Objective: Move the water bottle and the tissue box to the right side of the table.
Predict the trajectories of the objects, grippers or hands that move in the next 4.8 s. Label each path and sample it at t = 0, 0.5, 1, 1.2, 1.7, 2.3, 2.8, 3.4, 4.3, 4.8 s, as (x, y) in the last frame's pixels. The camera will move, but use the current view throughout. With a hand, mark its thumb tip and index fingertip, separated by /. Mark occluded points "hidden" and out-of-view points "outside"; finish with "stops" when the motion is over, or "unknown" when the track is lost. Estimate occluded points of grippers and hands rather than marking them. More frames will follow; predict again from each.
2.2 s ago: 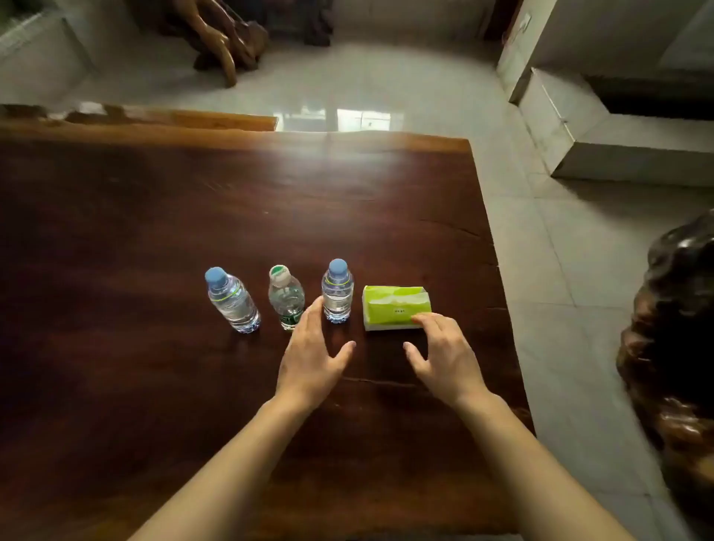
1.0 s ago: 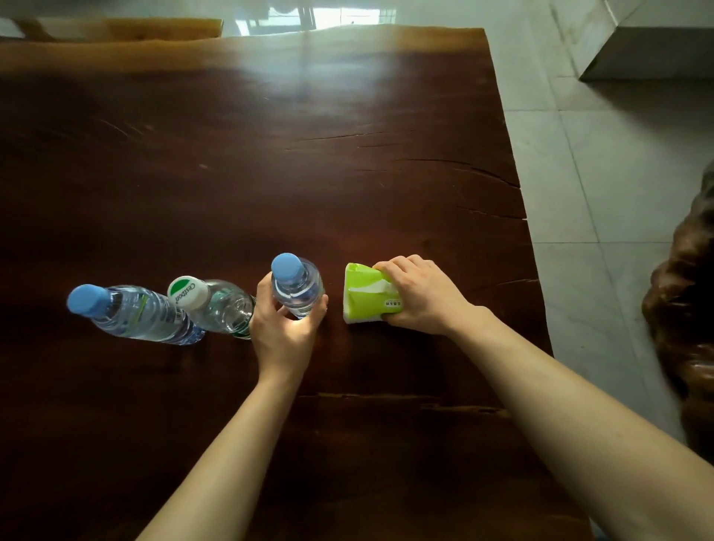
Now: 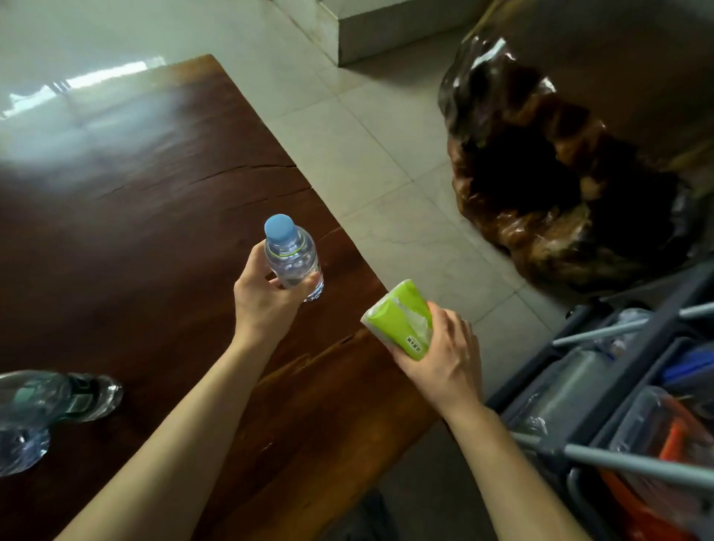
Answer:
blue-capped water bottle: (293, 258) (382, 283) (373, 289) stops
blue-capped water bottle: (20, 448) (20, 448) (20, 448) (20, 448) (20, 448) (20, 448) (20, 448) (20, 448) outside outside
green-label water bottle with white cap: (54, 398) (54, 398) (54, 398) (54, 398) (54, 398) (54, 398) (54, 398) (54, 398) (54, 388) (115, 334)
green tissue pack: (402, 321) (431, 370) (410, 369) (408, 369) (413, 366) (427, 377) stops
left hand: (318, 275)/(286, 241) (396, 306)/(380, 268) (389, 310)/(371, 275) (389, 311)/(369, 273) (344, 328)/(318, 293) outside outside outside outside (49, 369)/outside
right hand: (387, 344)/(429, 305) (421, 392)/(464, 360) (402, 390)/(441, 354) (402, 389)/(440, 352) (397, 386)/(440, 342) outside/(110, 493) outside (50, 474)/(20, 400) (29, 439)/(39, 383) (85, 371)/(110, 326)

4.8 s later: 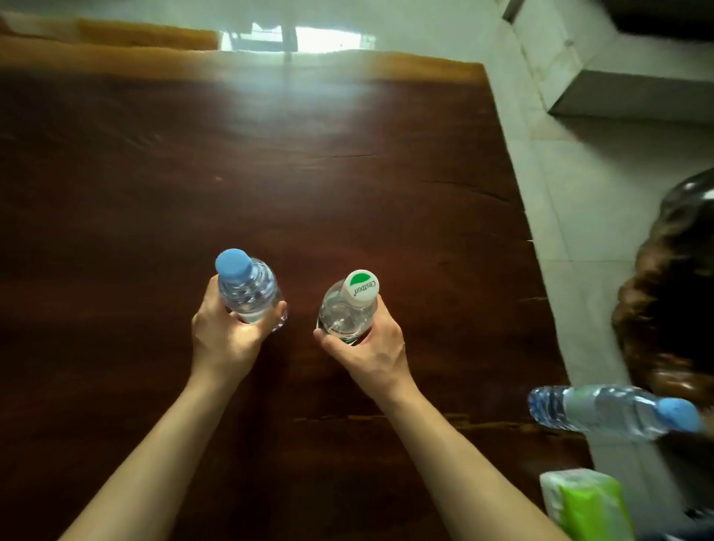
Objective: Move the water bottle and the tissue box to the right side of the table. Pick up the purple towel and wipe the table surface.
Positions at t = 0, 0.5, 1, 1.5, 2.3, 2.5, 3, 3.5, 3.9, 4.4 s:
blue-capped water bottle: (250, 290) (458, 238) (556, 255) (558, 262) (554, 271) stops
green-label water bottle with white cap: (348, 308) (526, 306) (574, 331) (565, 329) stops
left hand: (284, 307)/(253, 279) (476, 268)/(458, 234) (554, 285)/(550, 252) (555, 291)/(550, 253) (451, 330)/(436, 283) (422, 376)/(408, 331) outside unknown
right hand: (317, 331)/(346, 296) (490, 306)/(528, 292) (536, 316)/(584, 322) (525, 319)/(573, 323) (505, 370)/(563, 368) (495, 417)/(539, 394) outside unknown

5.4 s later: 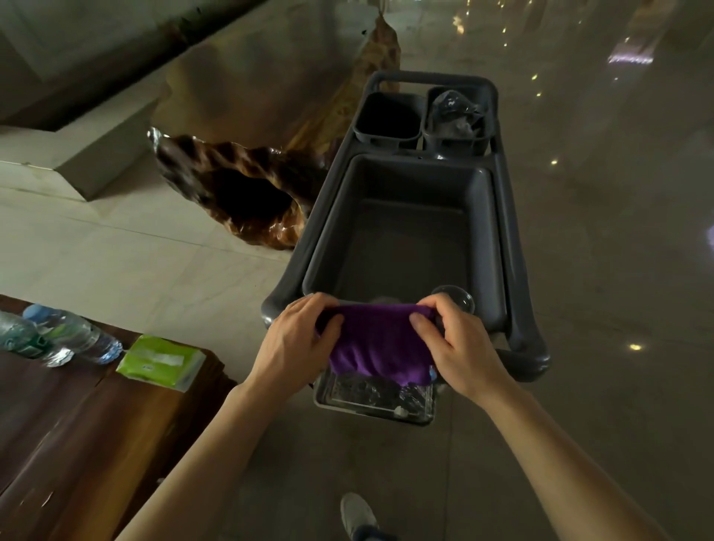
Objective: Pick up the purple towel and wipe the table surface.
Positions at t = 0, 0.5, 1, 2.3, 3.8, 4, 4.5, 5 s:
purple towel: (380, 342) (323, 263) (147, 342) (114, 504) outside (70, 514) (74, 449) outside
left hand: (341, 314)/(344, 305) (237, 218)/(244, 200) (24, 338)/(58, 323) outside outside outside outside outside
right hand: (413, 315)/(413, 317) (366, 183)/(354, 182) (140, 242)/(134, 253) (91, 480)/(91, 465) outside outside/(22, 538) (26, 485)/(27, 457) outside

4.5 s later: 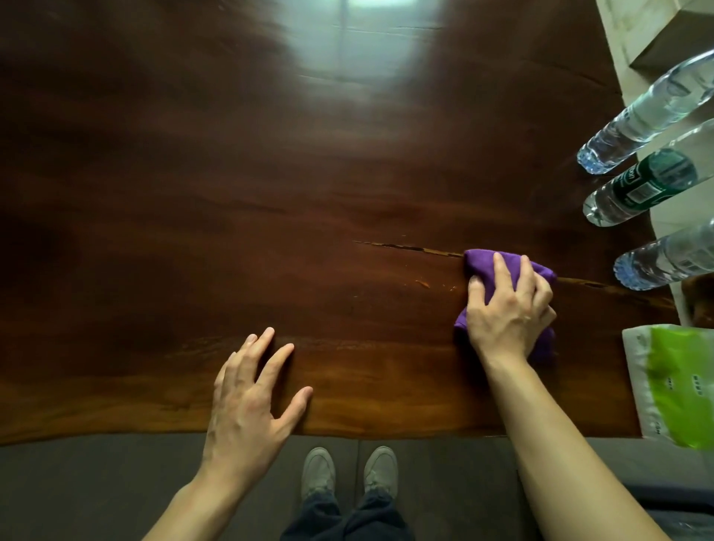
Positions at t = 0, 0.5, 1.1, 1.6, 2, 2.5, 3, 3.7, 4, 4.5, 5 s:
purple towel: (505, 299) (345, 332) (491, 341) (368, 330) (382, 317) (500, 209) (402, 193) (512, 201) (463, 198) (349, 199) (406, 275)
left hand: (308, 391)/(290, 347) (302, 399)/(270, 336) (304, 401)/(278, 341) (306, 404)/(283, 349) (302, 344)/(290, 308) (334, 230)/(311, 198) (331, 235)/(309, 202) (329, 237)/(307, 205) (331, 238)/(308, 204) (328, 242)/(307, 206) (308, 287)/(292, 259)
right hand: (476, 281)/(498, 260) (314, 359)/(314, 319) (468, 330)/(484, 306) (336, 344)/(342, 302) (372, 310)/(377, 271) (489, 194)/(507, 172) (373, 187)/(383, 161) (495, 192)/(516, 177) (440, 185)/(459, 165) (333, 205)/(332, 179) (388, 276)/(399, 244)

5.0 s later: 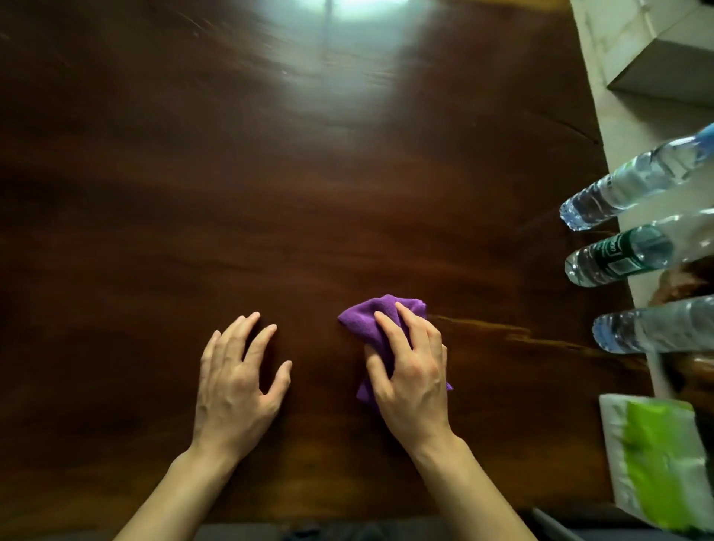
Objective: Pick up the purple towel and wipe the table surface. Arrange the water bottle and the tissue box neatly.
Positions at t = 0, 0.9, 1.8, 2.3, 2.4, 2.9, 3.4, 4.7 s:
blue-capped water bottle: (660, 328) (660, 328) (660, 328) (653, 320) (639, 323) (474, 254) (414, 187) (430, 188)
green tissue pack: (656, 461) (656, 461) (599, 424) (597, 426) (606, 426) (561, 338) (490, 239) (508, 223)
purple towel: (389, 340) (420, 381) stops
left hand: (287, 363)/(270, 326) (455, 390)/(455, 343) (699, 371)/(669, 288) (700, 362)/(675, 313) (687, 365)/(661, 317) (519, 286)/(496, 256) (450, 213)/(427, 185) (426, 285)/(391, 231)
right hand: (371, 350)/(383, 314) outside/(703, 460) (655, 460)/outside (635, 447)/(684, 442) (642, 446)/(688, 437) (596, 366)/(607, 316) (508, 259)/(510, 204) (515, 278)/(518, 225)

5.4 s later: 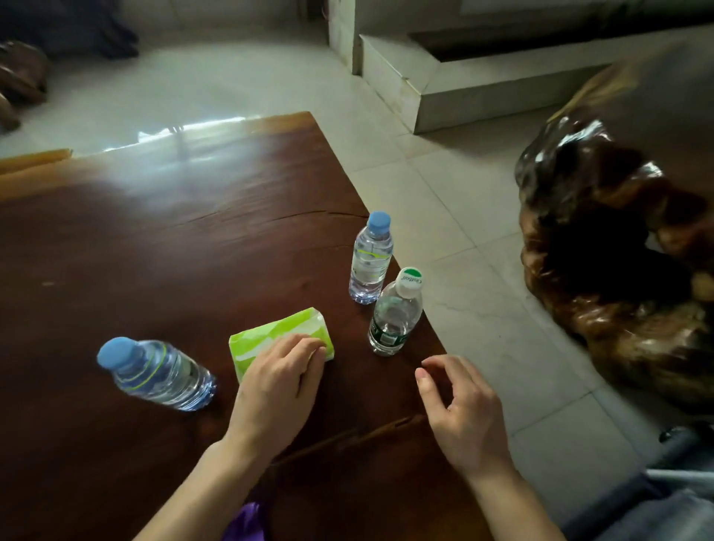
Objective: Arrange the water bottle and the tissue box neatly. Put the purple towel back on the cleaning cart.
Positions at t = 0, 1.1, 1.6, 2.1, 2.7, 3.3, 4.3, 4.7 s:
blue-capped water bottle: (370, 259) (358, 249) (243, 367) outside outside outside outside outside
green-label water bottle with white cap: (396, 312) (407, 294) (355, 343) (141, 484) (42, 413) (44, 412) (38, 419) (38, 419)
purple towel: (245, 523) (245, 523) (245, 523) (245, 523) (245, 523) (245, 523) (245, 523) outside
left hand: (322, 350)/(322, 351) (383, 261)/(360, 247) (296, 367)/(258, 356) outside outside (11, 447)/outside outside outside
right hand: (422, 371)/(423, 367) (367, 312)/(401, 281) (305, 375)/(346, 324) outside/(155, 440) (7, 462)/(70, 393) (23, 470)/(83, 381) outside (258, 523)/(266, 513)

